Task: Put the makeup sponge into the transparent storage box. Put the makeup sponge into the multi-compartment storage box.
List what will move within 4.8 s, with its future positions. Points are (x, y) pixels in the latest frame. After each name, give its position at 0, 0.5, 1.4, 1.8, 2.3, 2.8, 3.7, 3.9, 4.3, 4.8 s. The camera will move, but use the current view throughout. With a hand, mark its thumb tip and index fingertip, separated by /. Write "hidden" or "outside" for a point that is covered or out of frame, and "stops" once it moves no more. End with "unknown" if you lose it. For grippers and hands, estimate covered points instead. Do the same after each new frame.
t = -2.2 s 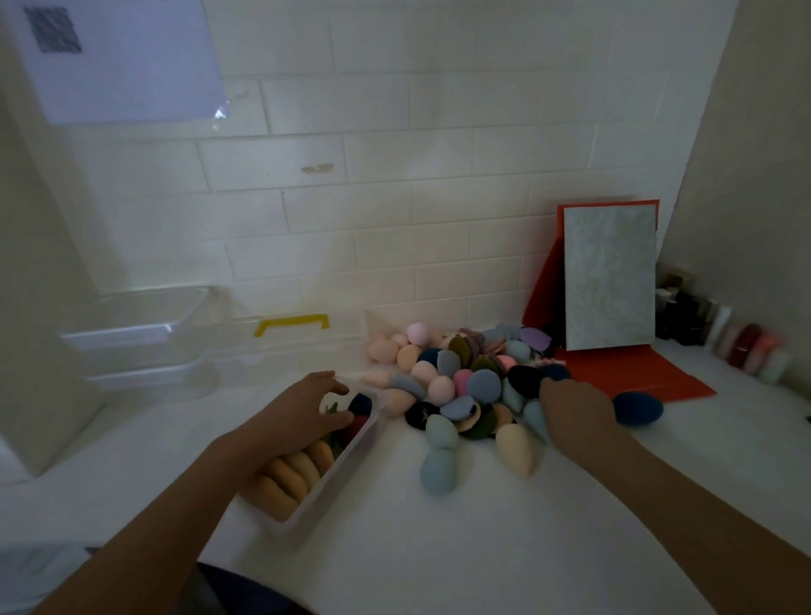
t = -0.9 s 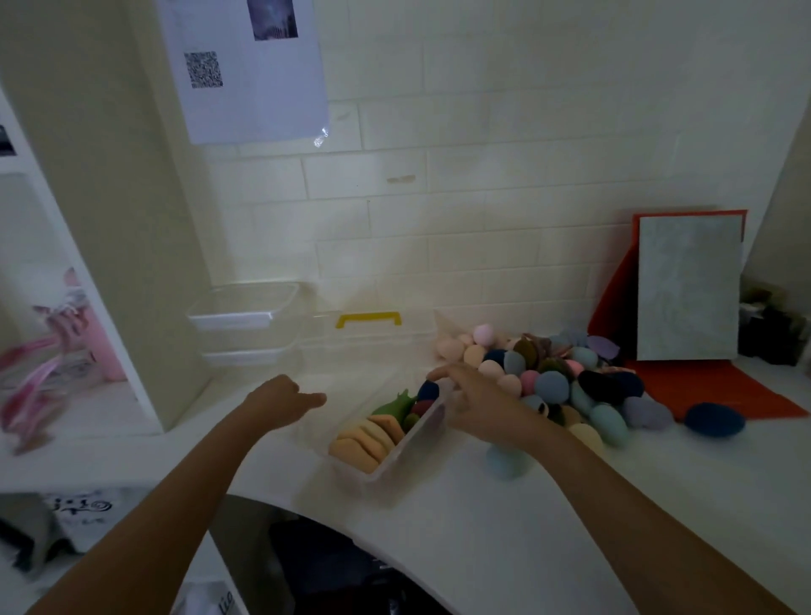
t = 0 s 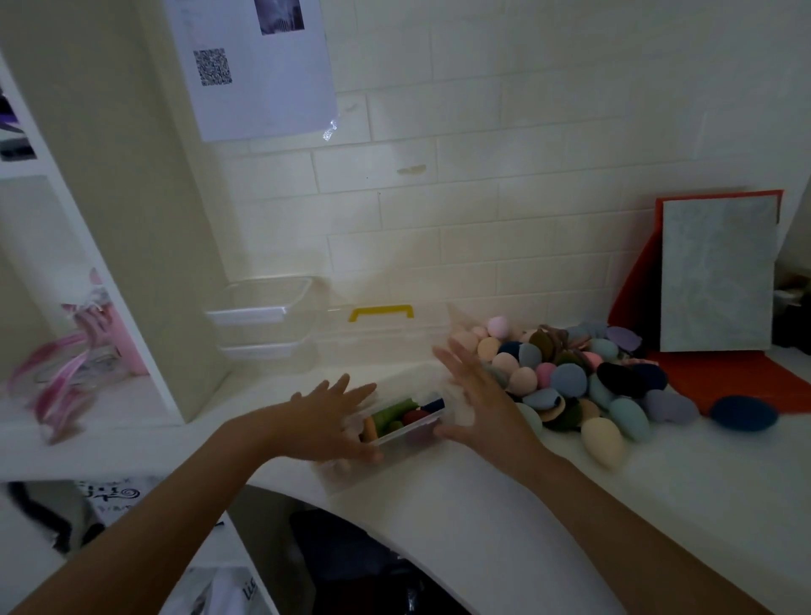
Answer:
small transparent storage box with sponges: (384, 429) (384, 425) (347, 407) (334, 397) (347, 383) (372, 349) (368, 334) (368, 334) (368, 334) (371, 342)
clear multi-compartment box with yellow handle: (381, 334) (381, 334) (381, 334) (381, 334) (379, 331) (408, 266) (430, 330) (382, 380) (365, 401) (358, 401)
left hand: (383, 455)/(376, 380) (395, 460)/(373, 388) (332, 404)/(335, 372) (338, 407)/(333, 383) (354, 395)/(345, 369) (365, 358)/(359, 338) (303, 315)/(316, 287) (374, 360)/(372, 311) (351, 432)/(360, 358) (348, 428)/(359, 355)
right hand: (428, 428)/(432, 347) (422, 433)/(409, 393) (395, 413)/(381, 387) (402, 349)/(417, 293) (416, 356)/(425, 301) (450, 305)/(463, 231) (480, 362)/(483, 281) (439, 403)/(430, 321) (401, 415)/(388, 360) (400, 319)/(393, 323)

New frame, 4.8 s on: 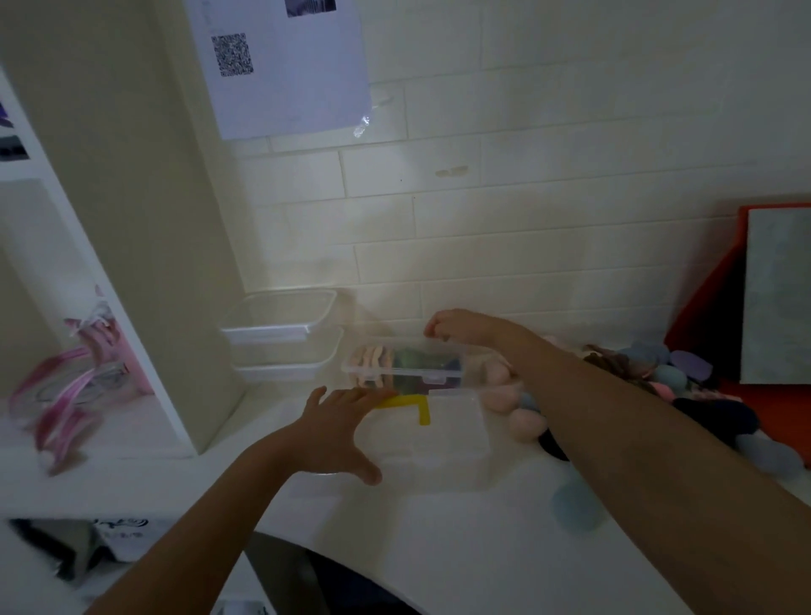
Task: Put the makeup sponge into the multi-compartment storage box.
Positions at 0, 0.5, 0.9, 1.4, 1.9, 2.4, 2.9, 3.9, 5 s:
clear multi-compartment box with yellow handle: (393, 437) (402, 417) (412, 392) (419, 445) (420, 460) (429, 492) (442, 503) (449, 504) (417, 472)
left hand: (384, 473)/(394, 384) (393, 451)/(400, 367) (402, 428)/(404, 353) (398, 489)/(410, 390) (372, 492)/(394, 397) (395, 525)/(393, 426) (420, 529)/(400, 431) (414, 532)/(402, 481) (358, 432)/(359, 413)
right hand: (436, 339)/(427, 343) (443, 340)/(478, 346) (463, 335)/(478, 330) (455, 456)/(446, 399) (482, 450)/(458, 400) (510, 482)/(484, 444) (518, 486)/(485, 441) (517, 476)/(489, 432) (480, 493)/(472, 437)

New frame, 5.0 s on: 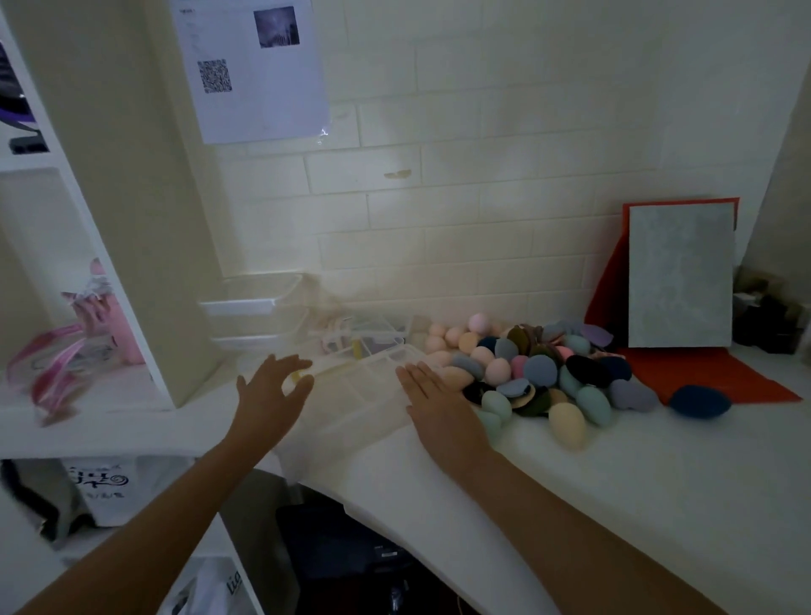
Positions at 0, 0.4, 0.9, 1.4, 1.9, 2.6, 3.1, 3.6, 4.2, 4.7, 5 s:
clear multi-compartment box with yellow handle: (356, 408) (355, 412) (352, 411) (360, 415) (370, 428) (387, 426) (392, 413) (398, 405) (408, 409) (408, 399) (398, 414)
dark green round puff: (536, 404) (536, 404) (536, 404) (529, 386) (522, 368) (459, 349) (377, 423) (381, 466) stops
dark green round puff: hidden hidden hidden hidden hidden hidden (531, 365) (531, 365) (537, 354) (513, 327) (415, 375)
left hand: (307, 375)/(310, 363) (294, 401)/(303, 375) (295, 403)/(302, 377) (297, 409)/(310, 381) (302, 414)/(316, 392) (353, 472)/(358, 443) (372, 472)/(355, 437) (387, 476)/(385, 449) (397, 488)/(407, 454) (385, 478)/(394, 455) (389, 479)/(397, 463)
right hand: (410, 430)/(404, 385) (449, 395)/(456, 364) (465, 435)/(468, 401) (506, 391)/(517, 365) (510, 369)/(513, 361) (465, 338)/(458, 330) (378, 425)/(368, 410) (376, 441)/(380, 459) (553, 352)/(549, 343) (517, 318)/(514, 306) (419, 365)/(415, 352)

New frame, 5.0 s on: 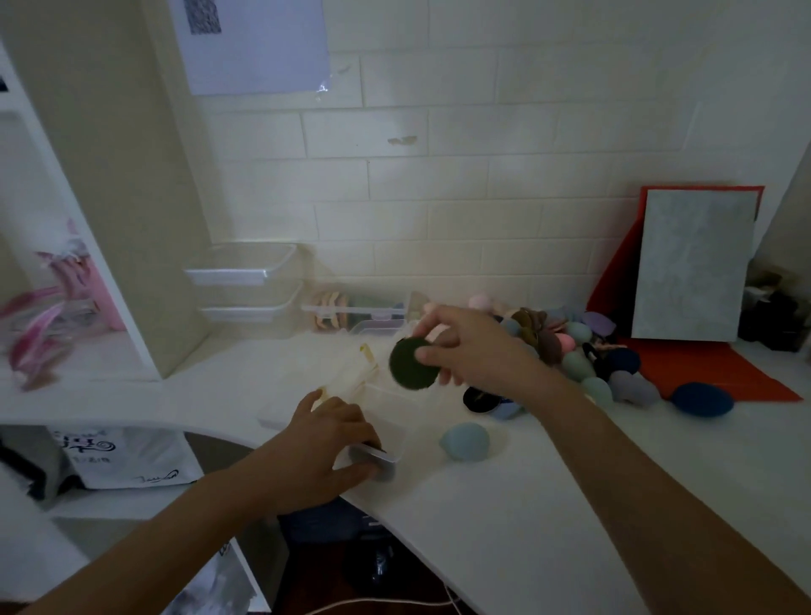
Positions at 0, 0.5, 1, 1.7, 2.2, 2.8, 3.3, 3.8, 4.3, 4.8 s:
dark green round puff: (413, 363) (376, 429) (369, 440) (379, 446) stops
olive brown teardrop puff: (522, 325) (522, 325) (522, 325) (523, 323) (524, 321) (433, 351) (389, 411) (373, 422) (370, 435) (369, 438)
left hand: (381, 467)/(389, 449) (381, 469)/(370, 441) (379, 460)/(368, 422) (391, 473)/(397, 441) (401, 477)/(390, 453) (402, 478)/(396, 449) (400, 474)/(392, 450) (385, 468)/(378, 446) (382, 466)/(374, 440) (384, 478)/(372, 433)
right hand: (417, 350)/(413, 336) (363, 411)/(361, 401) (362, 416)/(369, 417) (511, 319)/(500, 311) (520, 336)/(524, 330) (437, 341)/(428, 333) (385, 392)/(382, 383) (366, 408)/(371, 402) (379, 417)/(380, 419) (381, 426)/(394, 441)

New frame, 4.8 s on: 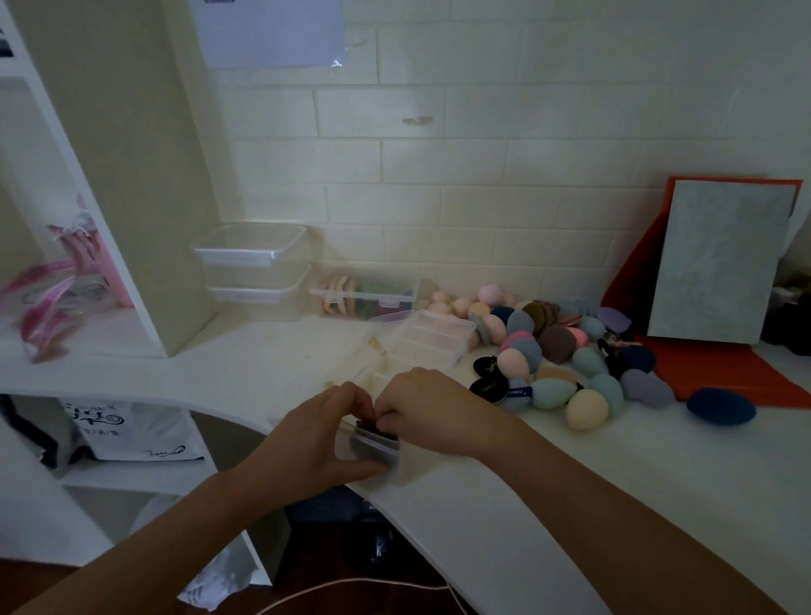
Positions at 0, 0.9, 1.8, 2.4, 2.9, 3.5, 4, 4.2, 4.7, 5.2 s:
olive brown teardrop puff: (371, 426) (414, 423) stops
olive brown teardrop puff: (536, 313) (530, 311) (427, 362) (413, 393) (407, 407) (409, 398) (414, 386) (406, 398) (399, 404) (407, 415)
left hand: (385, 468)/(374, 421) (410, 451)/(398, 431) (407, 444)/(410, 416) (406, 448)/(412, 418) (404, 449)/(407, 428) (428, 456)/(401, 401) (425, 440)/(401, 413) (424, 442)/(406, 410) (423, 455)/(411, 407) (419, 444)/(400, 423)
right hand: (384, 415)/(397, 430) (537, 317)/(530, 310) (433, 354)/(415, 337) (409, 378)/(403, 369) (404, 392)/(419, 401) (418, 381)/(417, 390) (424, 366)/(421, 358) (412, 384)/(414, 380) (404, 395)/(408, 397) (409, 401)/(412, 399)

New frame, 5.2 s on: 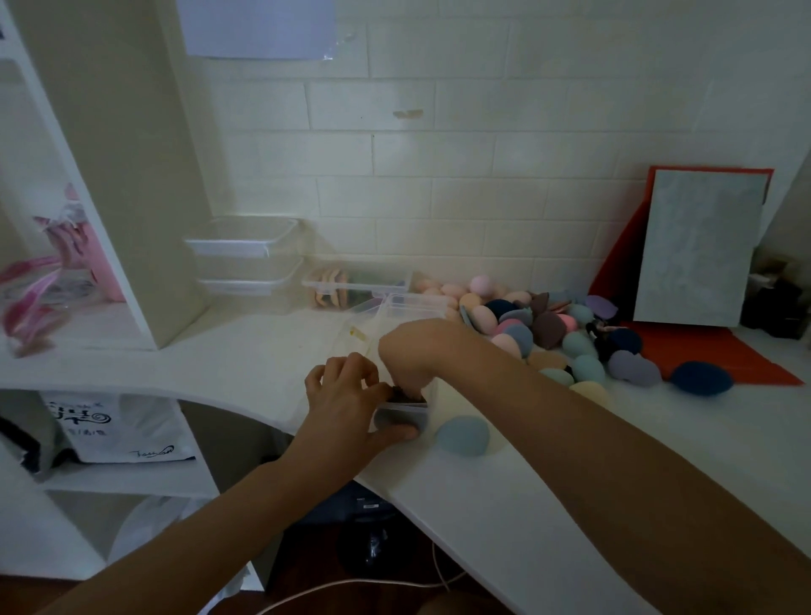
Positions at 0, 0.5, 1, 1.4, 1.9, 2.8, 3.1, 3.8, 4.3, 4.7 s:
clear multi-compartment box with yellow handle: (400, 361) (402, 362) (413, 355) (421, 351) (416, 344) (398, 342) (406, 349) (415, 347) (421, 351) (422, 346)
olive brown teardrop puff: (402, 396) (404, 398) (425, 391) stops
pale teal egg-shaped sponge: (463, 436) (463, 436) (468, 417) (470, 353) (457, 339) (457, 339) (457, 339) (457, 339) (457, 339) hidden
gray-blue round puff: (520, 337) (520, 337) (520, 337) hidden hidden (476, 295) (423, 322) (428, 370) (439, 376) (427, 376)
blue round puff with navy ribbon: (508, 383) (508, 383) (508, 383) (508, 383) (508, 383) (508, 383) (508, 383) (508, 383) (503, 375) (462, 333)
left hand: (414, 421)/(395, 404) (409, 421)/(397, 400) (431, 368)/(422, 375) (444, 365)/(421, 380) (447, 361)/(426, 376) (405, 375)/(413, 354) (409, 373)/(406, 346) (422, 360)/(428, 378) (446, 369)/(455, 365) (449, 371)/(443, 383)
right hand: (403, 381)/(407, 379) (403, 385)/(413, 386) (451, 418)/(453, 397) (464, 351)/(466, 340) (502, 305)/(505, 299) (477, 284)/(481, 288) (414, 308)/(414, 299) (439, 341)/(434, 340) (495, 374)/(503, 361) (472, 323)/(474, 322)

